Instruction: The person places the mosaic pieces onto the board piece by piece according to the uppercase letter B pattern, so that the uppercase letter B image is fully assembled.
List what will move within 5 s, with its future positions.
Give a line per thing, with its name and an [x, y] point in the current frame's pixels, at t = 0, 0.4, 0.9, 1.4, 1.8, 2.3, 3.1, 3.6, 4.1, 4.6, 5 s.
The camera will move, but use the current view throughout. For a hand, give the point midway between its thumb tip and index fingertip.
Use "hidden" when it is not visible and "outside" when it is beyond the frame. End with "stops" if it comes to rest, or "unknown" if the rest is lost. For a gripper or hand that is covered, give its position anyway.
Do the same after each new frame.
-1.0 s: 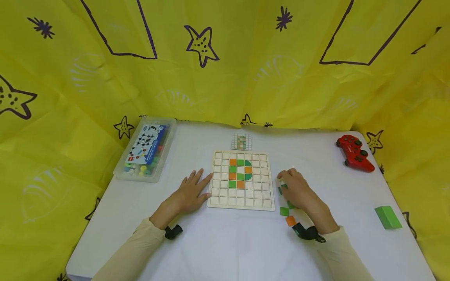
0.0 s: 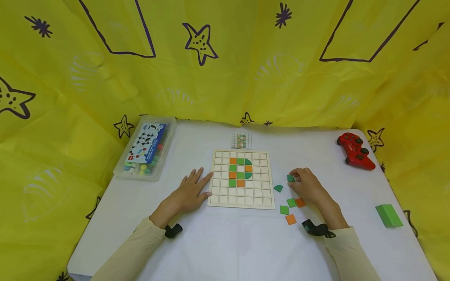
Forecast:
dark green quarter-circle tile: [290, 178] [287, 177] [269, 179] [252, 183] stops
orange square tile: [300, 202] [300, 202] [300, 202] [300, 202] [300, 202] [300, 202] [300, 202] [299, 198] [295, 183] [270, 177] [239, 190]
right hand: [294, 179] [289, 178] [272, 179] [254, 185] [251, 185] [251, 187] [300, 200] [302, 199] [298, 185] [273, 178] [242, 191]

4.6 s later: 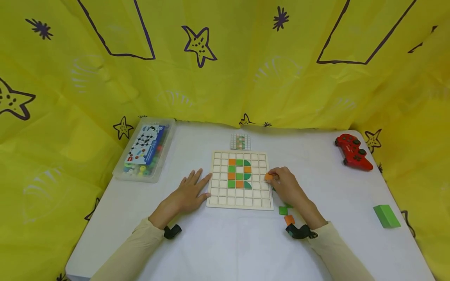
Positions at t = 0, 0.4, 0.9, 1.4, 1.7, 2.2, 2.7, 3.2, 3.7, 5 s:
orange square tile: [269, 178] [238, 191] [231, 192] stops
light green square tile: [288, 205] [288, 205] [288, 205] [288, 205] [288, 205] [289, 203] [289, 200] [287, 184] [267, 178] [248, 193]
right hand: [272, 178] [241, 192] [234, 196] [234, 195] [241, 194] [291, 198] [291, 203] [290, 186] [271, 180] [265, 192]

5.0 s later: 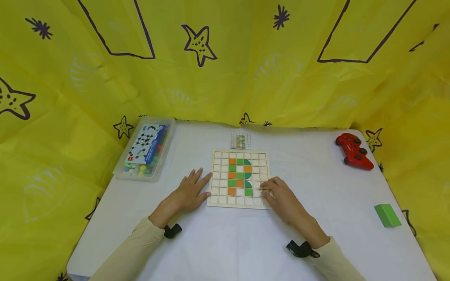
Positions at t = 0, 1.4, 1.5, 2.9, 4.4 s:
light green square tile: hidden [278, 200] [278, 199] [232, 200] [231, 200]
right hand: [265, 192] [282, 202] [282, 202] [236, 204] [290, 219]

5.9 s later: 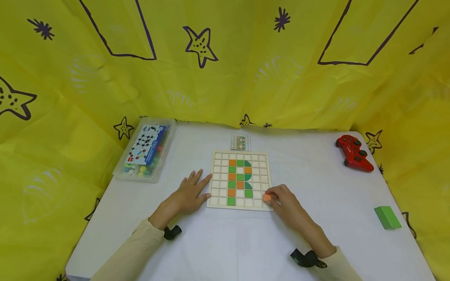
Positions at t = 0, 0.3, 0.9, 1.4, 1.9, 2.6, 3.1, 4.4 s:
orange square tile: [267, 197] [247, 200] [240, 202] stops
right hand: [270, 199] [250, 203] [244, 206] [279, 192] [279, 193] [285, 192] [285, 192] unknown

